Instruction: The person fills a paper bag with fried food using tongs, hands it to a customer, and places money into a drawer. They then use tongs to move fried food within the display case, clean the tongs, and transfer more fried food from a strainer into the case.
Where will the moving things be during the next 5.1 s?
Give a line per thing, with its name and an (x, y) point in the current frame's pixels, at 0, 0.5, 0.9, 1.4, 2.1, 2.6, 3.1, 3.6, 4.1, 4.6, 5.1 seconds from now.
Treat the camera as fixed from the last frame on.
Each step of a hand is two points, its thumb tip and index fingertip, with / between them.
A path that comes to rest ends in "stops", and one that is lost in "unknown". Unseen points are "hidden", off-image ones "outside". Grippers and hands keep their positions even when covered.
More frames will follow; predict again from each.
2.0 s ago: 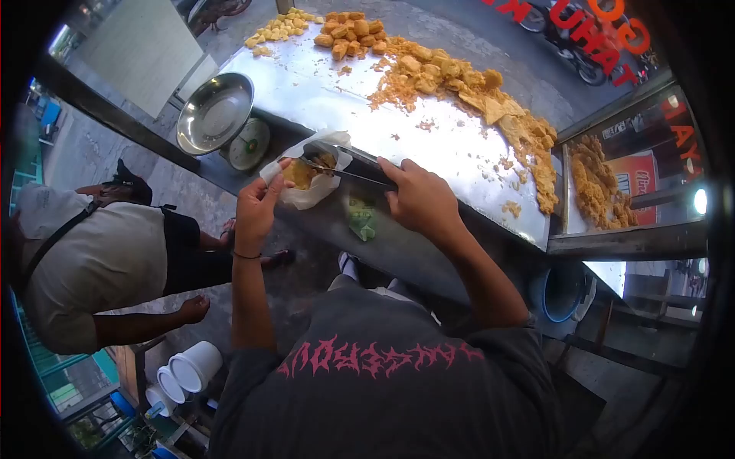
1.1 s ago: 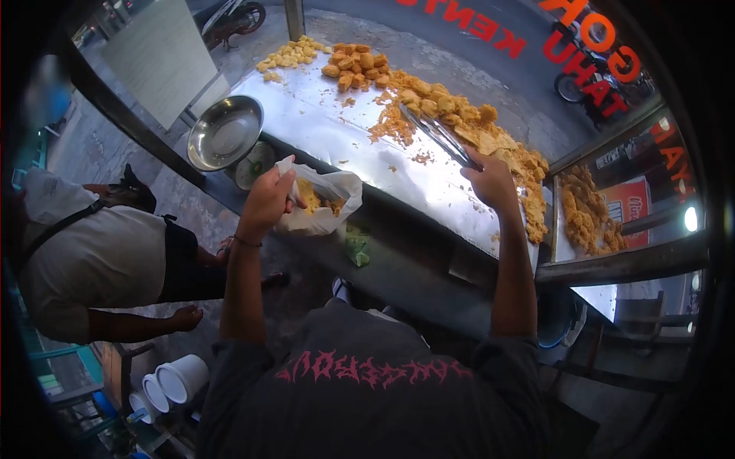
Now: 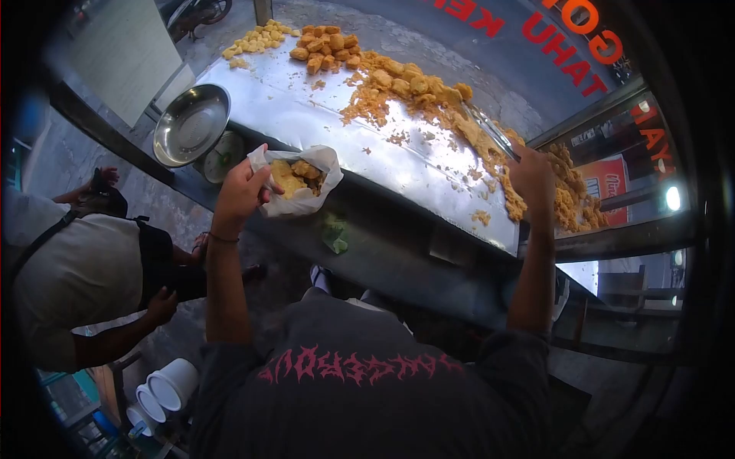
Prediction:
white paper bag: (296, 181) (302, 189) (299, 183) (299, 186) (283, 193) (209, 231) (177, 249) (128, 258) (128, 258) hidden hidden
metal tongs: (494, 133) (334, 165) (459, 136) (460, 143) (460, 143) (460, 143) (460, 143) (460, 143) (460, 143) (460, 143) hidden
green banknote: (334, 233) (334, 233) (334, 233) (334, 233) (334, 233) (334, 233) (334, 233) (334, 233) (370, 289) (442, 343) (410, 358)
flat fried fritter: (480, 135) (291, 166) (279, 171) (281, 175) hidden hidden hidden hidden hidden hidden hidden
left hand: (267, 166)/(268, 148) (270, 174)/(275, 158) (266, 172)/(270, 157) (270, 180)/(279, 181) (242, 201)/(254, 190) (181, 241)/(190, 217) (148, 272)/(154, 245) (222, 252)/(235, 240) (360, 306)/(364, 289) (394, 320)/(397, 314) (370, 330)/(371, 321)
right hand: (514, 160)/(512, 141) (383, 175)/(365, 156) (455, 167)/(485, 139) (325, 167)/(342, 129) (282, 172)/(276, 135) (155, 229)/(112, 181) (119, 272)/(82, 225) (313, 252)/(306, 213) (371, 298)/(372, 288) (456, 342)/(463, 333) (422, 355)/(424, 345)

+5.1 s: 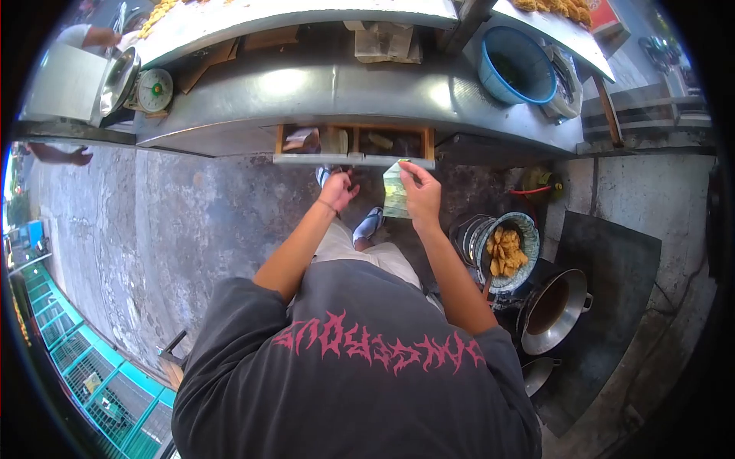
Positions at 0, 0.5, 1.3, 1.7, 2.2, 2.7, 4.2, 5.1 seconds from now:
green banknote: (396, 190) (366, 155) (367, 152) (367, 152) (367, 152) (367, 152) (367, 152) hidden
wooden cash drawer: (354, 145) (350, 176) (345, 175) (345, 175) (345, 175) (345, 175) (345, 175) hidden
purple banknote: hidden (297, 206) (310, 201) (332, 144) (331, 138) (331, 138) (331, 138) hidden
pinkish-orange banknote: hidden hidden (291, 209) (298, 209) (299, 204) hidden (302, 152) hidden
left hand: (349, 181)/(347, 171) (350, 231)/(357, 226) (309, 224)/(307, 224) (299, 216)/(291, 202) (290, 204)/(288, 206) (295, 200)/(294, 188) (306, 229)/(300, 227) (313, 147)/(316, 151)
right hand: (401, 175)/(400, 162) (374, 156)/(364, 131) (311, 197)/(315, 196) (344, 139)/(350, 132) (338, 200)/(342, 201) (322, 206)/(324, 200) (376, 178)/(375, 174) outside

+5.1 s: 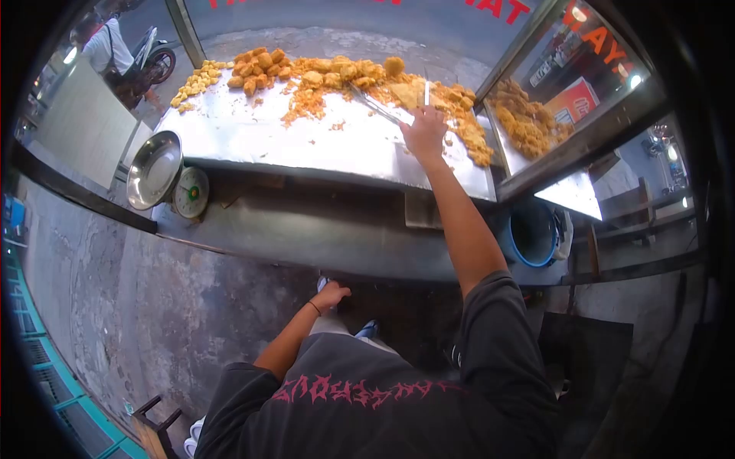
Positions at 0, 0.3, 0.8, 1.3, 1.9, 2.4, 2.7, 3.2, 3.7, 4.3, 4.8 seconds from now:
metal tongs: (400, 107) (387, 100) (414, 76) (402, 77) (333, 61) (323, 67) (331, 68) (363, 98) (389, 117) (287, 82) (294, 68)
left hand: (349, 293)/(350, 294) (351, 293)/(342, 297) (271, 223)/(271, 204) (258, 221)/(252, 206) (262, 221)/(254, 209) (262, 221)/(257, 210) stops
right hand: (402, 126)/(411, 115) (401, 119)/(404, 115) (434, 99)/(443, 95) (415, 94)/(423, 97) (364, 90)/(373, 76) (337, 87)/(338, 84) (349, 87)/(349, 85) (370, 129)/(394, 98) (400, 162)/(427, 142) (296, 101)/(302, 98) (306, 97)/(324, 76)

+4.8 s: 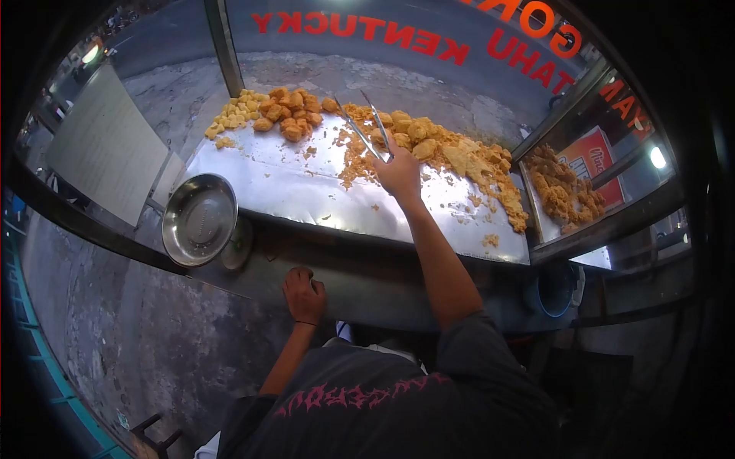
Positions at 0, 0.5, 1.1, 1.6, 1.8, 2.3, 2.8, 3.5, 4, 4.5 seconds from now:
metal tongs: (367, 130) (484, 186) (486, 165) (511, 191) (497, 209) (499, 220) (502, 233) (513, 218) (550, 365) (539, 413)
left hand: (314, 281)/(311, 275) (316, 282)/(313, 275) (319, 283)/(316, 275) (332, 277)/(331, 268) (373, 281)/(377, 273) (428, 299)/(434, 296) (403, 325)/(394, 329) (390, 317)/(397, 307) (496, 391)/(546, 352) (511, 422)/(553, 404)
right hand: (375, 161)/(391, 139) (486, 209)/(498, 195) (489, 181)/(493, 174) (488, 211)/(502, 206) (459, 221)/(494, 211) (503, 274)/(508, 268) (498, 297)/(498, 299) (516, 241)/(522, 239) (543, 383)/(550, 377) (538, 431)/(551, 422)

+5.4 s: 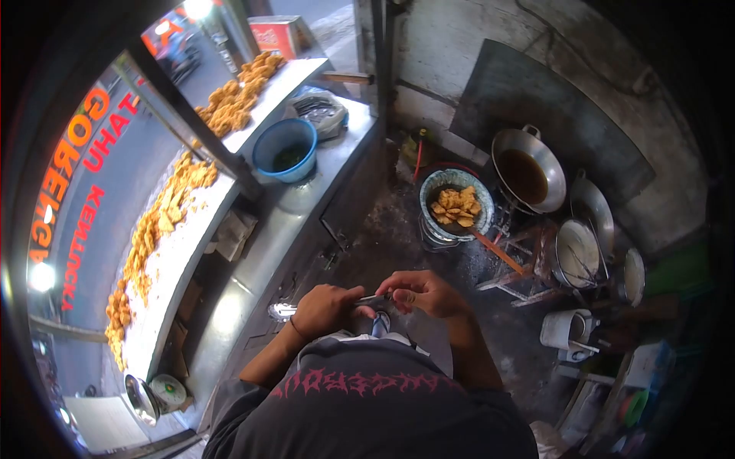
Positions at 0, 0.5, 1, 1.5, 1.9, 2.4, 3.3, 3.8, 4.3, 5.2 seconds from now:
metal tongs: (333, 305) (399, 318) (423, 321) (424, 315) (415, 304) (394, 308) (395, 335) (400, 337) (394, 326) (382, 312)
left hand: (374, 317)/(353, 302) (400, 328)/(388, 322) (419, 328)/(400, 324) (420, 321)/(397, 329) (412, 307)/(396, 321) (396, 291)/(397, 321) (399, 312)/(388, 348) (403, 318)/(386, 351) (396, 312)/(381, 342) (386, 288)/(370, 328)
right hand: (394, 293)/(379, 294) (441, 312)/(411, 313) (468, 319)/(438, 312) (458, 316)/(434, 304) (444, 297)/(425, 288) (467, 284)/(446, 255) (430, 342)/(439, 275) (427, 348)/(441, 276) (420, 333)/(424, 277) (415, 317)/(415, 247)

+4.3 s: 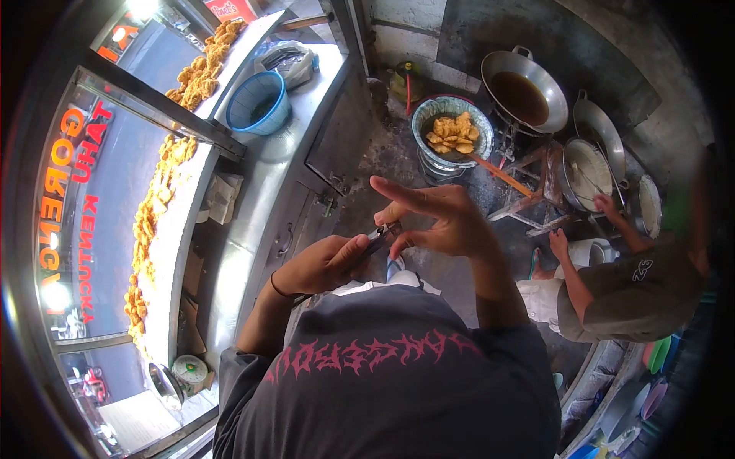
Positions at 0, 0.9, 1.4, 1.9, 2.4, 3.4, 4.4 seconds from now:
metal tongs: (361, 251) (341, 234) (339, 220) (343, 209) (349, 201) (327, 199) (357, 185)
left hand: (362, 235)/(357, 274) (345, 208)/(338, 257) (332, 188)/(344, 240) (336, 179)/(354, 227) (342, 173)/(349, 223) (383, 198)/(352, 193) (374, 183)/(355, 198)
right hand: (393, 257)/(372, 181) (377, 235)/(359, 149) (368, 189)/(383, 173) (367, 178)/(377, 168) (367, 180)/(379, 172) (405, 192)/(406, 168) (381, 167)/(401, 142)

